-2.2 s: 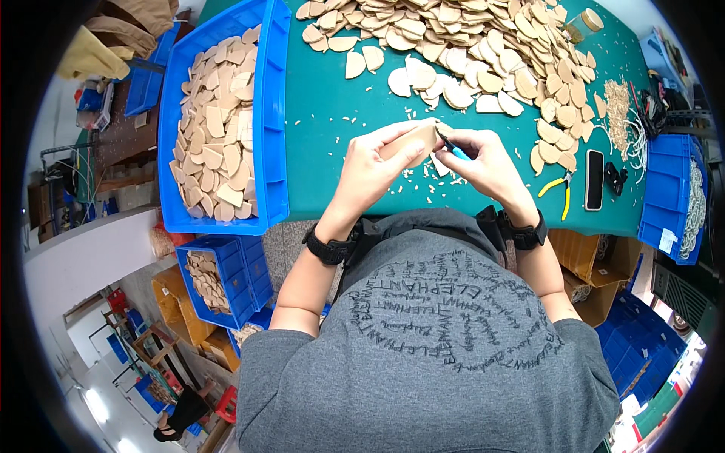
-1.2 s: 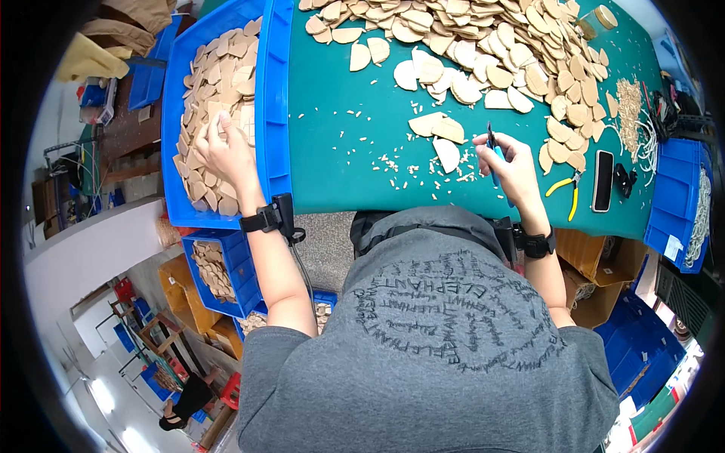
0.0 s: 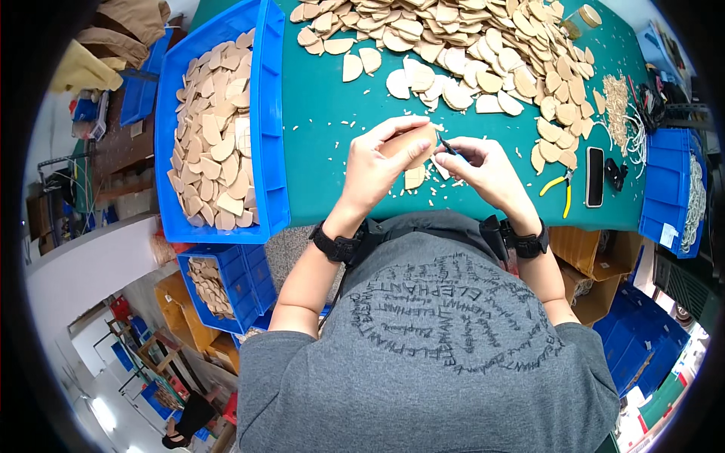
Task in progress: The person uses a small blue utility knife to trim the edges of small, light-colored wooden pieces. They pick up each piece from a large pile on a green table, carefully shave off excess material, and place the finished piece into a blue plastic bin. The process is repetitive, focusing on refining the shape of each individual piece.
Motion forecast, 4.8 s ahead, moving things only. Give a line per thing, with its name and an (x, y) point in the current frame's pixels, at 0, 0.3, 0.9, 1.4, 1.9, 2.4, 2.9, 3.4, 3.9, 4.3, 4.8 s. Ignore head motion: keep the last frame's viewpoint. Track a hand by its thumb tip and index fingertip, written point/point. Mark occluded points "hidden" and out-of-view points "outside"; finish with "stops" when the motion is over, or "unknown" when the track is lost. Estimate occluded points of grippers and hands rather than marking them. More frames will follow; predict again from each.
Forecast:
blue-handled cutters: (451, 149) (450, 148) (450, 144) (477, 145) (478, 154) (453, 157) (459, 151) (458, 150) (457, 150) (483, 146) (490, 154)
half-round wooden piece: (415, 177) (415, 177) (415, 177) (415, 177) (418, 158) (425, 135) (423, 146) (421, 149) (419, 151) (227, 154) hidden
left hand: (427, 145)/(423, 122) (428, 149)/(424, 127) (420, 146)/(418, 126) (203, 132)/(196, 137) (415, 165)/(408, 155) (429, 145)/(418, 111) (434, 143)/(431, 126) (436, 149)/(432, 128) (434, 149)/(428, 139) (205, 128)/(218, 131) (438, 167)/(432, 151)
right hand: (438, 157)/(440, 160) (436, 155)/(437, 156) (438, 153)/(440, 154) (464, 151)/(463, 154) (467, 158)/(466, 160) (434, 161)/(434, 149) (443, 158)/(442, 148) (443, 159)/(444, 150) (447, 158)/(445, 153) (472, 152)/(472, 154) (479, 158)/(479, 156)

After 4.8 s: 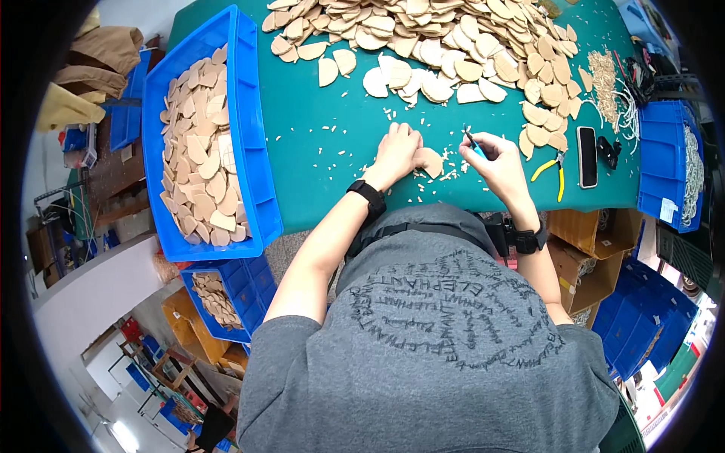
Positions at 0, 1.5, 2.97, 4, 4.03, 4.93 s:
blue-handled cutters: (475, 146) (441, 148) (458, 130) (443, 151) (443, 151) (438, 147)
half-round wooden piece: (429, 162) (395, 154) hidden hidden hidden hidden
half-round wooden piece: (395, 72) (395, 72) (407, 116) (398, 144) stops
left hand: (425, 162)/(418, 147) (410, 145)/(409, 140) (413, 119)/(406, 105) (398, 136)/(406, 132) (399, 137)/(406, 133) (406, 143)/(405, 136)
right hand: (463, 151)/(464, 149) (431, 158)/(429, 152) (447, 134)/(448, 134) (426, 159)/(427, 153) stops

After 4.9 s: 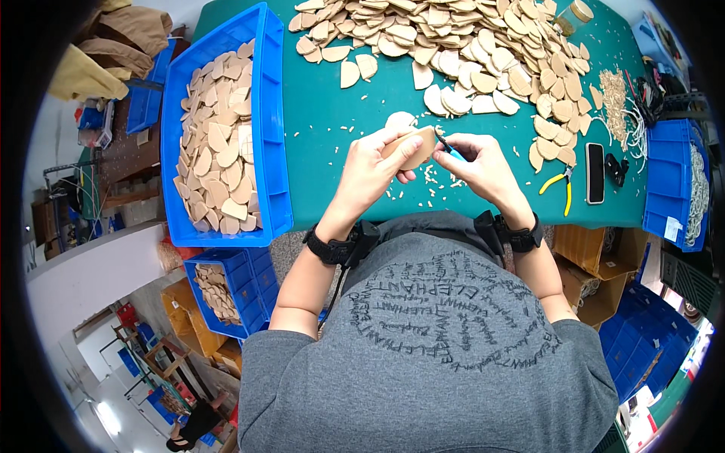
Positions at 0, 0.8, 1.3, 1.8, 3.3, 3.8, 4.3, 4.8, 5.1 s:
blue-handled cutters: (451, 149) (452, 150) (451, 151) (455, 153) (443, 138) (469, 136) (485, 146) (498, 150) (468, 135)
half-round wooden piece: (400, 121) (400, 121) (400, 121) (400, 121) (405, 129) (421, 129) hidden hidden hidden
half-round wooden piece: (421, 76) (421, 76) (421, 76) (421, 76) (421, 76) (421, 76) (421, 76) (417, 84) (429, 120)
left hand: (420, 142)/(420, 137) (420, 142)/(421, 136) (420, 143)/(421, 137) (297, 140)/(311, 154) (402, 124)/(388, 113) (417, 122)/(401, 111) (349, 81)/(337, 78) (424, 89)/(419, 85) (437, 116)/(438, 110)
right hand: (436, 155)/(437, 155) (436, 155)/(435, 152) (439, 155)/(439, 156) (443, 161)/(444, 162) (428, 148)/(429, 145) (452, 140)/(452, 142) (474, 149)/(474, 151) (484, 150)/(484, 149) (454, 139)/(453, 131)

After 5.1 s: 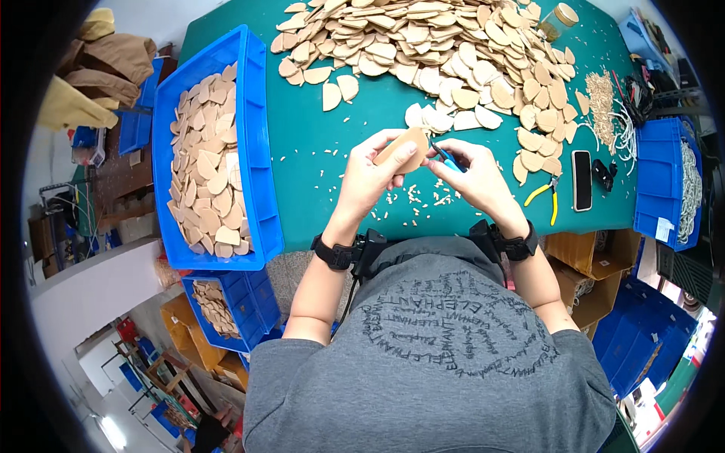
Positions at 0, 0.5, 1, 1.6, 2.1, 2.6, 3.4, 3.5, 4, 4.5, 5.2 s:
blue-handled cutters: (446, 160) (447, 160) (444, 160) (467, 165) (461, 171) (442, 164) (446, 151) (447, 151) (480, 151) (468, 172) (461, 163)
half-round wooden piece: (415, 117) (415, 117) (415, 117) (415, 117) (398, 138) (401, 152) (400, 155) (399, 156) hidden hidden hidden
half-round wooden piece: (436, 118) (436, 118) (436, 118) (436, 118) (436, 118) (436, 118) (436, 118) (436, 118) (436, 118) (426, 159) (430, 161)
left hand: (413, 145)/(415, 137) (418, 163)/(418, 152) (411, 160)/(410, 151) (392, 115)/(370, 96) (410, 139)/(406, 134) (410, 151)/(408, 141) (412, 153)/(409, 143) (411, 152)/(408, 142) (273, 137)/(265, 137) (429, 154)/(424, 150) (434, 153)/(434, 144)
right hand: (432, 166)/(431, 156) (434, 170)/(433, 160) (434, 166)/(433, 164) (453, 171)/(453, 170) (449, 171)/(449, 173) (427, 168)/(427, 161) (435, 160)/(432, 159) (436, 158)/(433, 157) (467, 159)/(464, 158) (460, 180)/(462, 178) (451, 169)/(451, 164)

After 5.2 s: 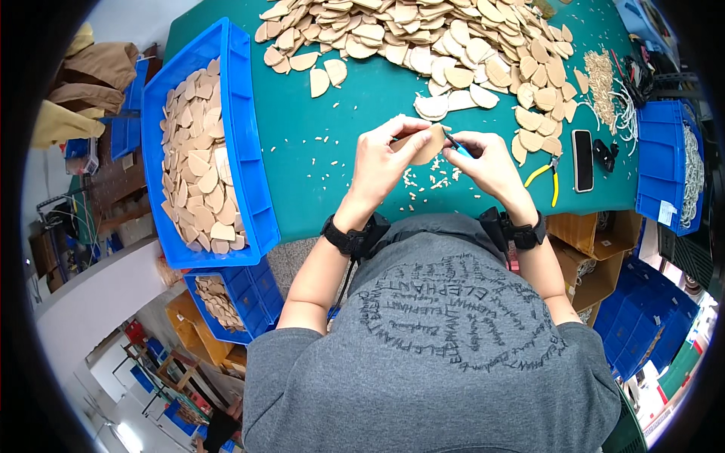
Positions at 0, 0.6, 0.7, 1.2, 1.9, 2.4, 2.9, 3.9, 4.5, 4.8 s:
blue-handled cutters: (457, 145) (457, 148) (456, 146) (469, 148) (471, 148) (457, 138) (457, 141) (473, 141) (475, 141) (462, 136)
half-round wooden piece: (432, 104) (432, 104) (432, 104) (432, 104) (421, 111) (419, 135) (418, 139) hidden hidden hidden
half-round wooden piece: hidden hidden hidden hidden (435, 112) (433, 108) (433, 108) (433, 108) (440, 120) (431, 129)
left hand: (428, 136)/(428, 126) (429, 139)/(426, 129) (421, 137)/(422, 128) (181, 152)/(179, 157) (420, 110)/(412, 101) (427, 135)/(417, 112) (429, 138)/(418, 116) (220, 130)/(193, 132) (444, 119)/(446, 112) (437, 127)/(439, 118)
right hand: (447, 152)/(446, 146) (448, 155)/(449, 153) (446, 153)/(444, 150) (459, 152)/(457, 153) (461, 150)/(460, 151) (444, 147)/(439, 143) (446, 150)/(442, 145) (461, 147)/(459, 148) (464, 144)/(463, 143) (450, 141)/(448, 136)

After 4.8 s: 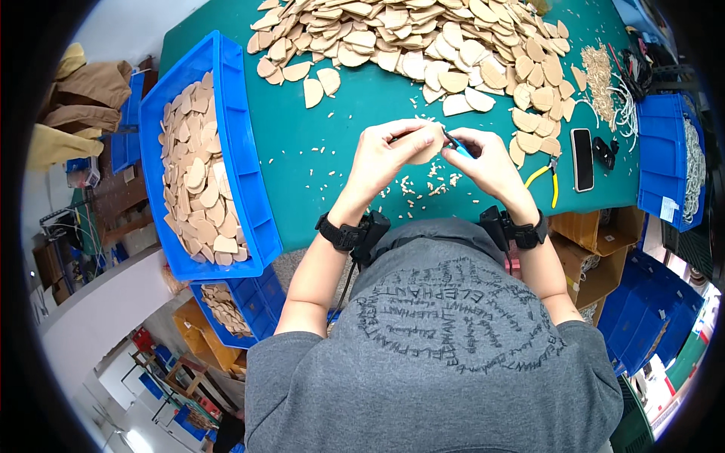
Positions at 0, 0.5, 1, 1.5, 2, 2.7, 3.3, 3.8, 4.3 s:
blue-handled cutters: (457, 144) (456, 149) (458, 148) (485, 88) (503, 38) (449, 99) (460, 82) (449, 130) (466, 164)
bunch of half-round wooden pieces: hidden hidden hidden (380, 38) (405, 40) (415, 91) (423, 84) (406, 147) (404, 156)
left hand: (431, 137)/(433, 127) (429, 144)/(429, 131) (299, 140)/(304, 150) (253, 79)/(238, 74) (327, 19)/(306, 17) (420, 95)/(409, 67) (419, 76)/(396, 61) (387, 120)/(374, 121) (377, 95)/(370, 90)
right hand: (444, 150)/(442, 144) (447, 155)/(446, 153) (446, 154)/(447, 155) (473, 92)/(475, 80) (496, 40)/(496, 12) (442, 106)/(433, 71) (453, 82)/(450, 54) (442, 136)/(441, 113) (461, 148)/(452, 147)

